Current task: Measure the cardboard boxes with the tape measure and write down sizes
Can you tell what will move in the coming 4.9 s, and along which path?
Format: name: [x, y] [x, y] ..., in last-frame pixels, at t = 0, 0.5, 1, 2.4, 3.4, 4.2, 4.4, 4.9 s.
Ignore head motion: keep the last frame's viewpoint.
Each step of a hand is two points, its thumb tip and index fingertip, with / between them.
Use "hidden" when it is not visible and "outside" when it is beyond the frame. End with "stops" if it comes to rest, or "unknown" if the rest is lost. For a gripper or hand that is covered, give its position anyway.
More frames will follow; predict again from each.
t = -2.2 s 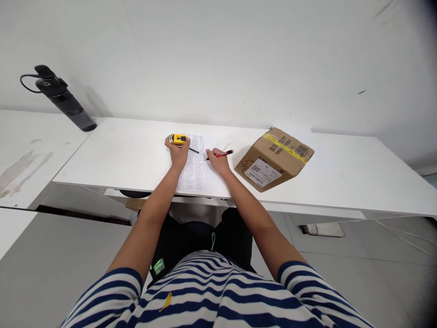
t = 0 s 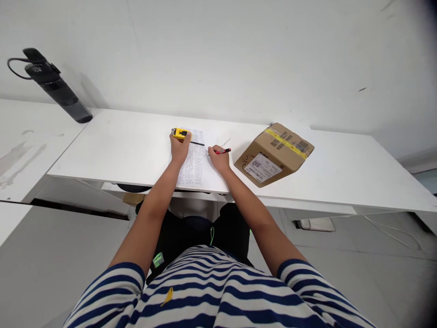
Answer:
yellow tape measure: [181, 134] hidden hidden [371, 184] [353, 175] [341, 124] [335, 117] [349, 124]
red and black pen: [221, 152] [221, 150] [206, 152] stops
right hand: [209, 147]/[212, 155] [208, 148]/[212, 155] [209, 150]/[209, 140] [383, 192]/[400, 180] [360, 184]/[375, 171] [343, 112]/[343, 104] [311, 128]/[327, 110] [322, 133]/[349, 119]

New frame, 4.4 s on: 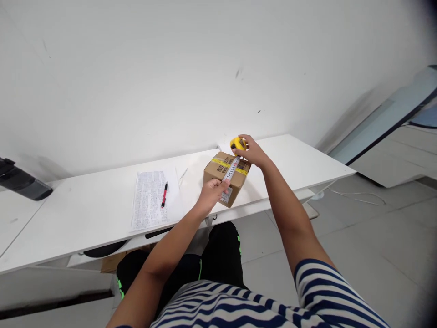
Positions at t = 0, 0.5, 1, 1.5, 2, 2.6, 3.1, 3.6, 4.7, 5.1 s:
yellow tape measure: [238, 144] [247, 146] [247, 147] [247, 165] [266, 215] [234, 231] [231, 200] [216, 230] [234, 203] [244, 208]
cardboard box with yellow tape: [227, 178] [227, 178] [226, 177] [216, 185] [216, 185] [185, 164] [198, 194] [192, 193] [192, 193] [196, 196]
left hand: [231, 179]/[224, 191] [227, 175]/[228, 200] [229, 178]/[225, 198] [196, 175]/[193, 182] [243, 238]/[231, 224] [176, 163]/[173, 171] [188, 181]/[184, 181] [202, 225]/[201, 219] [191, 174]/[181, 182] [179, 180]/[176, 180]
right hand: [233, 152]/[238, 138] [240, 154]/[253, 140] [240, 155]/[253, 141] [233, 165]/[256, 155] [261, 221]/[272, 203] [247, 223]/[227, 226] [231, 207]/[239, 195] [198, 243]/[220, 217] [224, 209]/[247, 194] [230, 217]/[264, 205]

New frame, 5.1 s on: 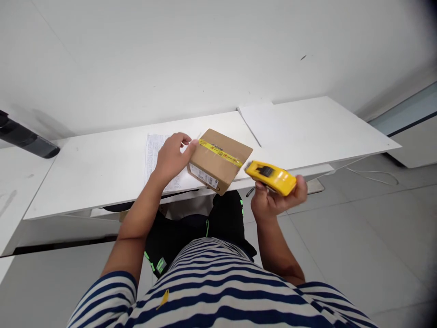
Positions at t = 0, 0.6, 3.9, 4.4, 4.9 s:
yellow tape measure: [271, 177] [220, 203] hidden hidden [163, 140]
red and black pen: [177, 161] [177, 161] [190, 148] [190, 148] [188, 154]
cardboard box with yellow tape: [218, 161] [242, 140] stops
left hand: [194, 143]/[189, 143] [200, 185]/[204, 180] unknown
right hand: [252, 185]/[299, 173] [214, 211]/[228, 193] [182, 156]/[181, 158] [182, 156]/[182, 158] [185, 150]/[183, 147]

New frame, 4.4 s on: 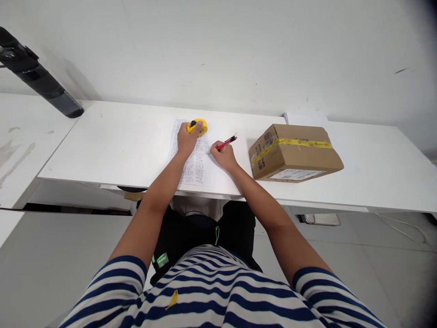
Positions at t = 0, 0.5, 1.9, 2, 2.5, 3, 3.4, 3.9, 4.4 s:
yellow tape measure: hidden [197, 126] [288, 191] [326, 202] [310, 190] [321, 170] [402, 137] [371, 143] [334, 215]
red and black pen: [225, 143] [219, 149] [204, 137] stops
right hand: [213, 149]/[212, 152] [217, 143]/[215, 140] [277, 200]/[286, 185] [304, 206]/[318, 195] [304, 194]/[318, 184] [307, 177]/[316, 172] [389, 145]/[391, 137] [360, 149]/[373, 137] [356, 229]/[335, 205]

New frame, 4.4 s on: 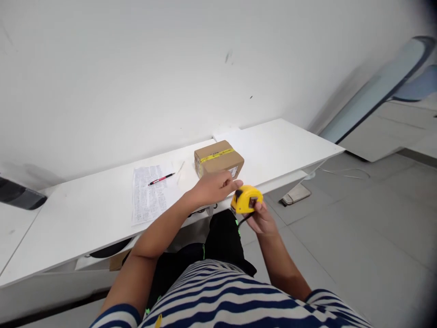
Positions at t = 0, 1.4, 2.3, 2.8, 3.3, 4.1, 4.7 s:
yellow tape measure: [247, 200] [214, 185] [228, 157] [143, 241] [117, 250] [128, 203] [130, 205]
red and black pen: [161, 179] [161, 179] [161, 179] [161, 179] [161, 179] [165, 169] [176, 178]
left hand: [241, 180]/[228, 187] [172, 180]/[169, 188] [154, 178]/[152, 187] [136, 239]/[163, 233] [147, 220]/[150, 225] [156, 192]/[159, 193] [152, 187]/[154, 185]
right hand: [256, 203]/[248, 192] [210, 197]/[212, 175] [227, 168]/[235, 147] [147, 246]/[145, 241] [150, 245]/[139, 231] [172, 174]/[172, 173] [164, 178]/[169, 186]

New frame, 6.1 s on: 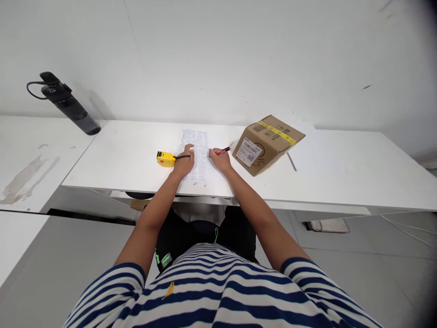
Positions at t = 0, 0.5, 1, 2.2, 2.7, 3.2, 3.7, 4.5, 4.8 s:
yellow tape measure: [166, 159] [165, 158] [163, 158] [243, 189] [269, 175] [269, 170] [277, 178] [299, 181] [303, 184]
left hand: [192, 150]/[193, 147] [192, 149]/[190, 144] [189, 149]/[189, 145] [268, 203]/[259, 232] [275, 176]/[272, 158] [257, 147]/[262, 160] [263, 169]/[252, 191] [286, 179]/[270, 195] [286, 187]/[270, 199]

